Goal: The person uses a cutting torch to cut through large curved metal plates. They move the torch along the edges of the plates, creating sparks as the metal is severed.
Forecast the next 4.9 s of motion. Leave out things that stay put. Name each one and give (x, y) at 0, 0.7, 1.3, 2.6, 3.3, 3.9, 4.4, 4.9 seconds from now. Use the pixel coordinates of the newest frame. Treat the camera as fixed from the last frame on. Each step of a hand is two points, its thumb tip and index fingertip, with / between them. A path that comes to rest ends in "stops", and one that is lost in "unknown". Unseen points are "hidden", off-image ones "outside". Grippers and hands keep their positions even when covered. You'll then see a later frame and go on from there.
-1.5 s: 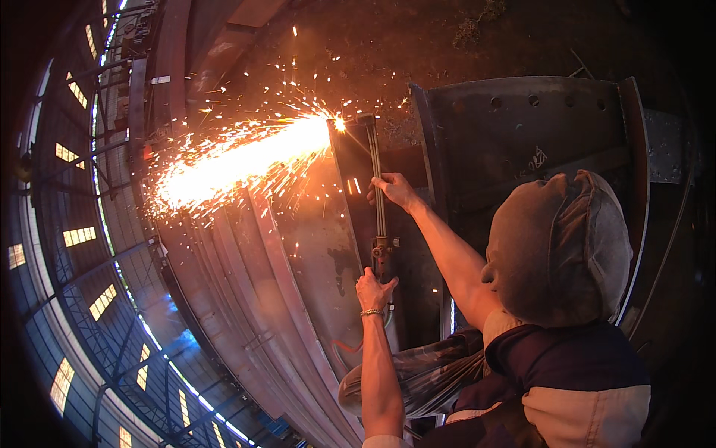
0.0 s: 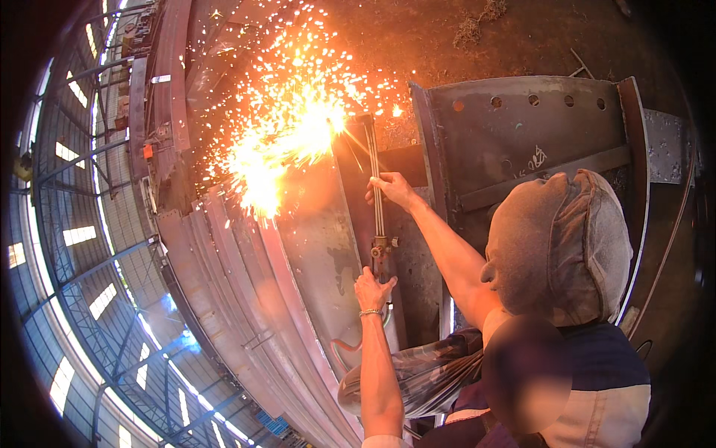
metal gas cutting torch: (379, 217) (378, 214) (378, 213) (378, 213) (380, 211) (377, 200) (376, 209) (377, 212)
left hand: (393, 278)/(372, 277) (392, 275)/(372, 274) (392, 275)/(371, 274) (391, 274)/(371, 274) (391, 274)/(368, 266) (388, 266)/(363, 257) (390, 273)/(366, 265) (391, 276)/(368, 267)
right hand: (371, 177)/(369, 186) (370, 174)/(368, 184) (370, 174)/(368, 184) (370, 174)/(368, 184) (374, 169)/(370, 179) (371, 156)/(366, 167) (369, 169)/(364, 178) (368, 172)/(365, 180)

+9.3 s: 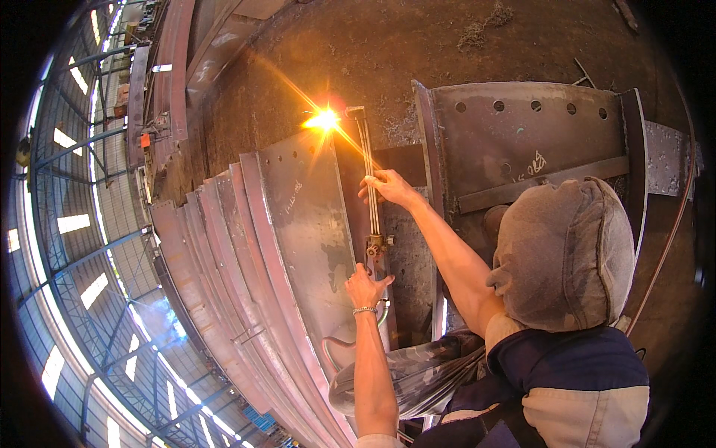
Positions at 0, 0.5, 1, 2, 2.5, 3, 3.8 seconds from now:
metal gas cutting torch: (374, 216) (349, 205) (311, 215) (322, 216) stops
left hand: (391, 279)/(367, 273) (359, 268)/(346, 253) (325, 286)/(333, 273) (342, 267)/(344, 283) (343, 270)/(341, 284) stops
right hand: (367, 176)/(363, 186) (345, 156)/(340, 166) (305, 163)/(307, 170) (312, 165)/(322, 169) stops

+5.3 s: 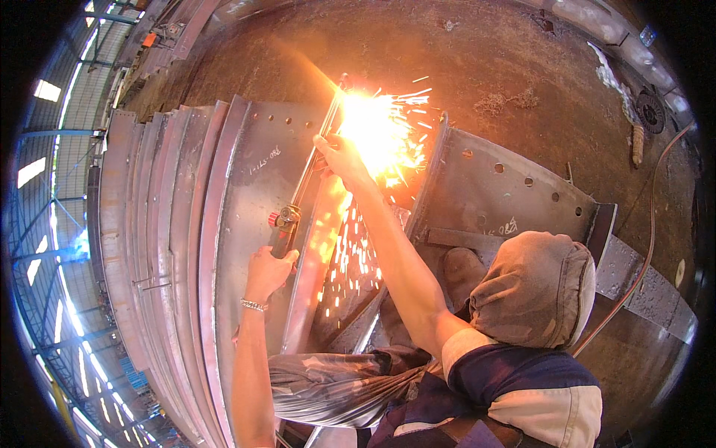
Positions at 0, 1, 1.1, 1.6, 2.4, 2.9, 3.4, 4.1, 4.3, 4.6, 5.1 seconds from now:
right hand: (314, 137)/(324, 139) (314, 137)/(317, 143) (313, 139)/(317, 143) (313, 139)/(318, 142) (313, 139)/(314, 147) (312, 140)/(320, 142) (315, 140)/(318, 143) (311, 143)/(316, 145) (311, 144)/(316, 148) (311, 143)/(315, 150) (331, 132)/(326, 142)

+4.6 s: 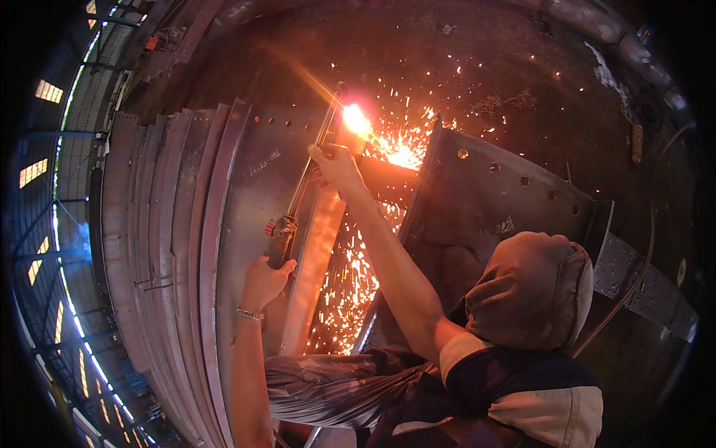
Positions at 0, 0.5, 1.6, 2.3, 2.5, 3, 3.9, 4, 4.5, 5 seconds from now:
metal gas cutting torch: (294, 203) (307, 191) (332, 206) (333, 209) (333, 212) stops
left hand: (292, 262)/(288, 276) (294, 256)/(281, 254) (307, 274)/(288, 258) (319, 282)/(294, 264) (324, 287)/(299, 270) (325, 283)/(301, 262) (326, 283)/(301, 263) stops
right hand: (309, 145)/(314, 152) (329, 133)/(324, 144) (357, 167)/(345, 171) (356, 169)/(344, 174) (349, 170)/(338, 176) (358, 173)/(344, 176) stops

